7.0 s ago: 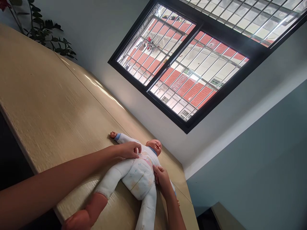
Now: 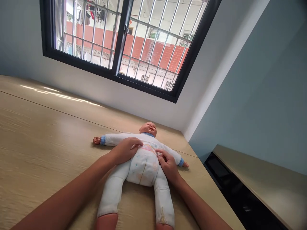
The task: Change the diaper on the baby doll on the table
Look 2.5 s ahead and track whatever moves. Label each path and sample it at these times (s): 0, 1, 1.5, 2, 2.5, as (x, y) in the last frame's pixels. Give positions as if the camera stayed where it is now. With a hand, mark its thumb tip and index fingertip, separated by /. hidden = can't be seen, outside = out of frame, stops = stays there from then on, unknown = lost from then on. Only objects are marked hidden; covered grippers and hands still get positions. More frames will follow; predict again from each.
left hand: (139, 146)/(144, 147) (132, 153)/(135, 149) (132, 150)/(136, 152) (146, 147)/(136, 150) (114, 148)/(114, 146)
right hand: (159, 155)/(154, 151) (159, 164)/(160, 161) (159, 161)/(161, 163) (151, 149)/(156, 154) (164, 156)/(166, 158)

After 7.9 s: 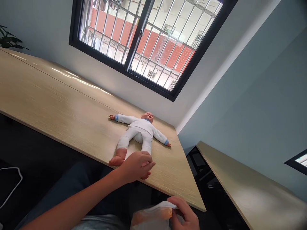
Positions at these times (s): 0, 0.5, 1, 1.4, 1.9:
white diaper with orange band: hidden (149, 205) (147, 186) (150, 180) (147, 191)
left hand: (153, 161)/(147, 168) (149, 157)/(141, 146) (140, 152)/(135, 152) (139, 145)/(132, 146) (155, 183)/(160, 164)

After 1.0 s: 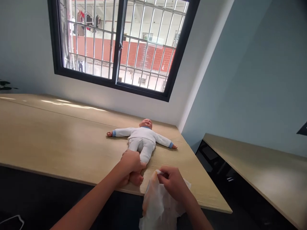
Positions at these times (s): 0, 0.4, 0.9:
white diaper with orange band: (160, 204) (161, 196) (161, 212)
left hand: (145, 165)/(140, 167) (142, 158)/(135, 161) (167, 200)/(168, 175)
right hand: (160, 175)/(163, 185) (164, 174)/(157, 166) (163, 186)/(157, 175)

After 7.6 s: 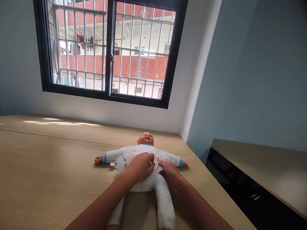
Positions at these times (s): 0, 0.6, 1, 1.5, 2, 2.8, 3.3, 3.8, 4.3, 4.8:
left hand: (151, 162)/(150, 167) (157, 167)/(154, 164) (160, 167)/(162, 167) (158, 173)/(164, 171) (161, 168)/(161, 169) (160, 168)/(162, 166) (159, 169)/(161, 162) (161, 170)/(161, 162) (145, 150)/(146, 150) (132, 149)/(130, 152)

